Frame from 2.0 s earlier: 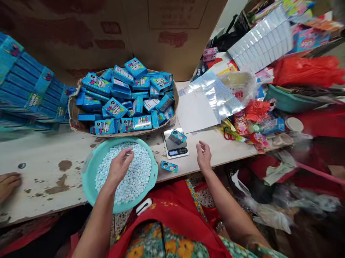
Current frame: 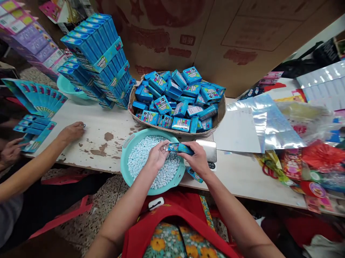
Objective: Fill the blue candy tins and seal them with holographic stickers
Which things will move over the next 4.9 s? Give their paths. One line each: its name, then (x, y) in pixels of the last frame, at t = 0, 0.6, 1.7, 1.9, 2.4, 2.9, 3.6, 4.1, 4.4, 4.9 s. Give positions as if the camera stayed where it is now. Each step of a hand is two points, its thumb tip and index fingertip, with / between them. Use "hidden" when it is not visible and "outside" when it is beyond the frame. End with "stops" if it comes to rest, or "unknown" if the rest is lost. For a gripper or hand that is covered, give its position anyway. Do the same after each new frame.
blue candy tin: (178, 148) (180, 145) (112, 135) stops
blue candy tin: (195, 175) (195, 175) (213, 147) (212, 148) (212, 148) (213, 147) (173, 152) (212, 155) (213, 150) (214, 148)
left hand: (163, 141)/(166, 140) (165, 144)/(164, 134) (148, 139)/(144, 132) (174, 156)/(171, 151) (153, 140)/(156, 144) (157, 139)/(158, 144) (156, 128)/(160, 140) (159, 149)/(157, 144) (181, 131)/(180, 126) (206, 124)/(199, 112)
right hand: (178, 152)/(181, 144) (181, 149)/(183, 141) (216, 149)/(222, 142) (236, 157)/(236, 154) (235, 162)/(235, 161) (214, 148)/(218, 144) (171, 157)/(175, 148) (210, 158)/(215, 154) (217, 153)/(224, 147) (247, 199)/(245, 197)

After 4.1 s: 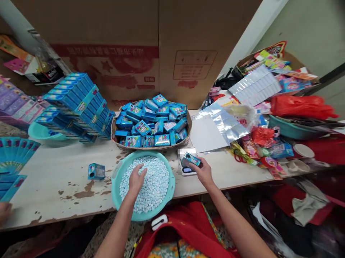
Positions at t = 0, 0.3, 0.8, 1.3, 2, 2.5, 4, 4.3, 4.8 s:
blue candy tin: hidden hidden hidden hidden hidden hidden (218, 184) (226, 189) (224, 185)
left hand: (147, 170)/(144, 166) (161, 148)/(159, 144) (181, 137)/(173, 129) (181, 138)/(174, 130) (179, 138)/(172, 130) (175, 133)/(167, 127) (181, 140)/(183, 147) (190, 135)/(191, 143) (188, 136)/(192, 143)
right hand: (190, 164)/(193, 159) (195, 158)/(199, 151) (231, 190)/(230, 189) (227, 231)/(226, 230) (225, 233)/(224, 232) (232, 193)/(230, 190) (220, 178)/(220, 177) (228, 182)/(228, 181) (226, 177)/(225, 176)

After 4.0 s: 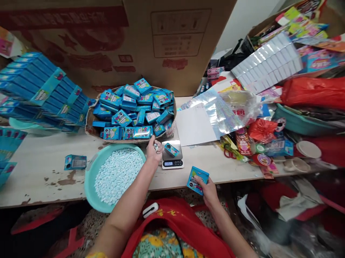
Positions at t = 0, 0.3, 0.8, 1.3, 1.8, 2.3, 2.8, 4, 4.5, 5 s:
blue candy tin: (171, 149) (171, 149) (171, 149) (171, 149) (171, 149) (171, 149) (163, 149) (98, 164) (16, 178) outside
blue candy tin: (198, 180) (205, 185) (204, 180) (204, 170) (203, 165) (201, 160) stops
left hand: (154, 135)/(156, 143) (164, 130)/(166, 138) (163, 130)/(167, 139) (147, 135)/(149, 144) (131, 165)/(130, 164) (128, 168)/(129, 167) (123, 163)/(124, 162) (113, 169)/(113, 153) (41, 181)/(30, 179) (67, 180)/(59, 179)
right hand: (195, 177)/(198, 174) (204, 181)/(206, 178) (203, 175)/(205, 173) (202, 166)/(206, 162) (191, 158)/(191, 153) (181, 152)/(180, 152) (156, 149)/(161, 138) (122, 166)/(125, 157) (188, 153)/(199, 147) (199, 159)/(208, 150)

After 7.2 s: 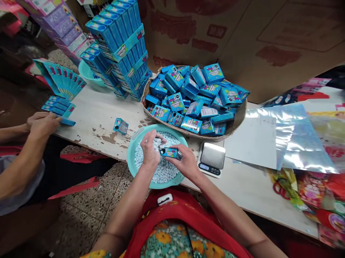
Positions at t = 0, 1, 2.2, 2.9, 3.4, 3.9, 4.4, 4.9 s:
blue candy tin: (171, 153) (172, 153) (178, 154) (171, 151) (172, 152) (172, 153) (205, 158) (217, 155)
left hand: (155, 131)/(159, 137) (159, 132)/(161, 137) (160, 139)/(159, 142) (154, 132)/(157, 138) (156, 131)/(158, 136) (162, 130)/(164, 140) (167, 143)/(164, 140) (208, 126)/(195, 114)
right hand: (166, 158)/(170, 148) (167, 157)/(171, 148) (176, 158)/(179, 150) (167, 157)/(170, 149) (167, 156)/(170, 148) (170, 157)/(172, 148) (210, 163)/(214, 154) (231, 164)/(243, 157)

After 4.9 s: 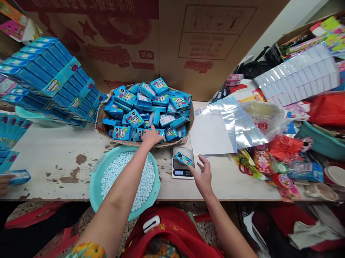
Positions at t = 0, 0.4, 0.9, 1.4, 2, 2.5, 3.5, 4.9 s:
blue candy tin: (157, 134) (159, 172) (153, 172) (136, 177) (131, 183) (129, 181) (139, 170) (129, 177)
left hand: (165, 136)/(153, 128) (153, 167)/(161, 160) (134, 168)/(130, 167) (108, 170)/(111, 171) (96, 171)/(104, 175) (94, 172)/(102, 172) (133, 160)/(134, 158) (100, 163)/(108, 168)
right hand: (191, 166)/(199, 156) (160, 184)/(161, 160) (147, 176)/(151, 166) (129, 185)/(131, 174) (122, 194)/(126, 179) (120, 193)/(124, 179) (134, 176)/(136, 165) (123, 183)/(124, 173)

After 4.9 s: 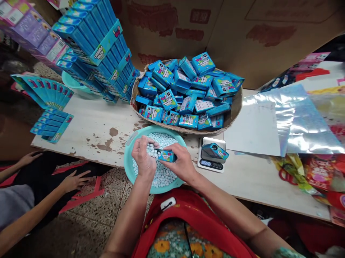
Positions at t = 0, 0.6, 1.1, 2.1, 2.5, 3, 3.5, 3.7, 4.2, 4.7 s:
blue candy tin: (216, 151) (216, 151) (216, 151) (184, 154) (175, 152) (167, 146) (117, 129) (118, 128) (119, 130) hidden
blue candy tin: (165, 156) (165, 157) (262, 179) (257, 178) (257, 178) (257, 178) (254, 167) (232, 150) (222, 147) (222, 147)
left hand: (145, 136)/(150, 142) (148, 137)/(149, 147) (163, 147)/(161, 148) (168, 133)/(172, 146) (159, 132)/(167, 139) (163, 154)/(160, 142) (124, 128)/(119, 125) (129, 131)/(122, 127) (178, 115)/(177, 111) (172, 152)/(170, 153)
right hand: (161, 160)/(163, 151) (162, 163)/(163, 152) (259, 181)/(267, 176) (185, 160)/(187, 150) (174, 157)/(175, 148) (168, 154)/(173, 137) (253, 168)/(263, 167) (231, 152)/(237, 147) (247, 157)/(253, 149) (247, 155)/(245, 151)

